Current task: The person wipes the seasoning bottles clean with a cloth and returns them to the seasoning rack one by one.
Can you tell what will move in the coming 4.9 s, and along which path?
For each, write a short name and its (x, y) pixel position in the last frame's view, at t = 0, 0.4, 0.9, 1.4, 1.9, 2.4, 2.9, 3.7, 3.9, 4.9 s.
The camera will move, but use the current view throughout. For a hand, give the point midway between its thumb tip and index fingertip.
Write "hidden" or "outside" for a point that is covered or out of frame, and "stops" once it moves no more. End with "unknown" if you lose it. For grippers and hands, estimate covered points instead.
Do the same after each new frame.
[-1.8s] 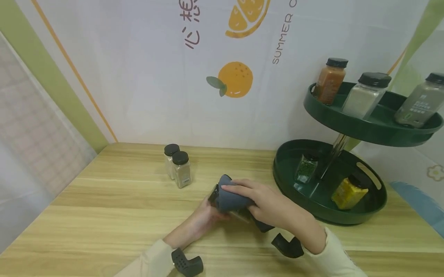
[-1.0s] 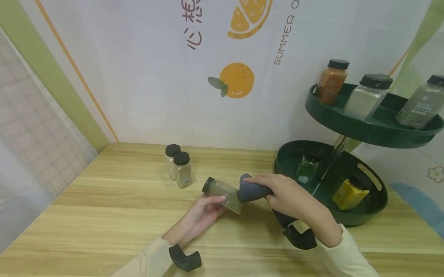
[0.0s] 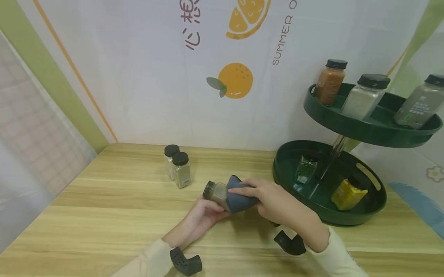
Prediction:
dark blue-gray cloth: (241, 197) (247, 197) (244, 197) (237, 183) (239, 196) (254, 192) (240, 184) (258, 197) (256, 183) (246, 193)
brown spice bottle with black cap: (219, 195) (217, 189) (221, 187) (231, 197) (220, 182) (222, 187) (231, 195) (224, 185) (226, 187) (221, 184)
left hand: (222, 199) (215, 190) (215, 186) (223, 190) (218, 185) (219, 186) (225, 189) (217, 182) stops
right hand: (242, 197) (249, 196) (245, 195) (238, 183) (239, 198) (254, 190) (241, 181) (258, 193) (257, 183) (245, 191)

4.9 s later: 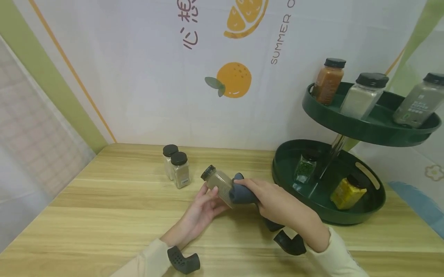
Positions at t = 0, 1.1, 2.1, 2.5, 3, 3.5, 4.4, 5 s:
dark blue-gray cloth: (244, 193) (242, 199) (247, 199) (256, 179) (243, 191) (249, 193) (241, 196) (236, 198)
brown spice bottle with black cap: (220, 184) (213, 187) (211, 185) (214, 186) (211, 186) (213, 186) (212, 189) (209, 186)
left hand: (214, 182) (210, 183) (204, 182) (204, 181) (204, 182) (203, 182) (207, 185) (204, 183)
right hand: (244, 191) (233, 183) (241, 193) (249, 176) (233, 185) (247, 192) (235, 179) (234, 185)

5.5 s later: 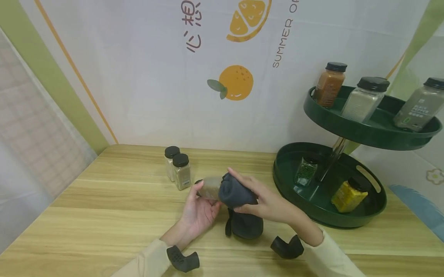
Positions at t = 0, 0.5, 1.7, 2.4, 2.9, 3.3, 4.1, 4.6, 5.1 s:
dark blue-gray cloth: (240, 202) (246, 197) (248, 194) (243, 194) (248, 189) (243, 192) (253, 185) (244, 196) (249, 198)
left hand: (206, 185) (206, 185) (205, 185) (207, 184) (213, 188) stops
right hand: (229, 189) (233, 189) (245, 193) (240, 193) (246, 189) (238, 189) (244, 179) (237, 193) (250, 197)

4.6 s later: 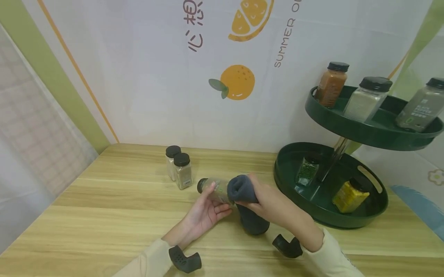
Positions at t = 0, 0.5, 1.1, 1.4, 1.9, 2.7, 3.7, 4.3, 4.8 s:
dark blue-gray cloth: (246, 196) (251, 198) (242, 197) (246, 195) (240, 198) (254, 190) (254, 184) (250, 200) (253, 203)
brown spice bottle with black cap: (216, 190) (217, 189) (215, 189) (217, 189) (213, 188) (218, 192) (229, 201) (227, 198) (226, 195)
left hand: (216, 189) (213, 187) (216, 190) (214, 188) (215, 190) (217, 189) (231, 199) (227, 198) (225, 193)
right hand: (238, 193) (251, 197) (235, 195) (245, 196) (235, 194) (250, 188) (249, 171) (247, 185) (252, 187)

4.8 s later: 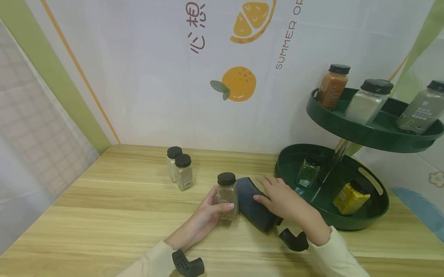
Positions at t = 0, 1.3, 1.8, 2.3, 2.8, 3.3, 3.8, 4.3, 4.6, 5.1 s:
dark blue-gray cloth: (255, 205) (260, 194) stops
brown spice bottle with black cap: (227, 196) (270, 160) (292, 167) (302, 175) (308, 175) (316, 171) stops
green herb bottle with black cap: (308, 172) (308, 172) (308, 172) (308, 172) (308, 172) (308, 172) (349, 179) (371, 191) (366, 196) (366, 196)
left hand: (226, 194) (270, 157) (295, 165) (296, 175) (295, 185) (307, 189) (304, 181) (304, 183) (297, 176) (226, 154)
right hand: (253, 188) (287, 201) (291, 204) (291, 206) (298, 205) (296, 206) (312, 200) (319, 193) (302, 192) (260, 191)

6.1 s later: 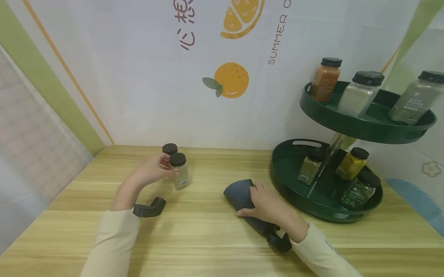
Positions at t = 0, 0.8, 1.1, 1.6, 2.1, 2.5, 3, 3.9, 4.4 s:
dark blue-gray cloth: (243, 201) (243, 197) (244, 182) (245, 181) (255, 182) (254, 176) (249, 186) stops
beige spice bottle with black cap: (180, 172) (186, 175) (213, 188) (226, 200) (227, 198) (232, 198) (232, 201) (228, 201) (227, 199)
left hand: (173, 167) (185, 176) (214, 187) (230, 192) (230, 199) (232, 203) (234, 201) (229, 205) (227, 205)
right hand: (242, 201) (242, 194) (239, 177) (239, 176) (248, 179) (248, 174) (242, 183) stops

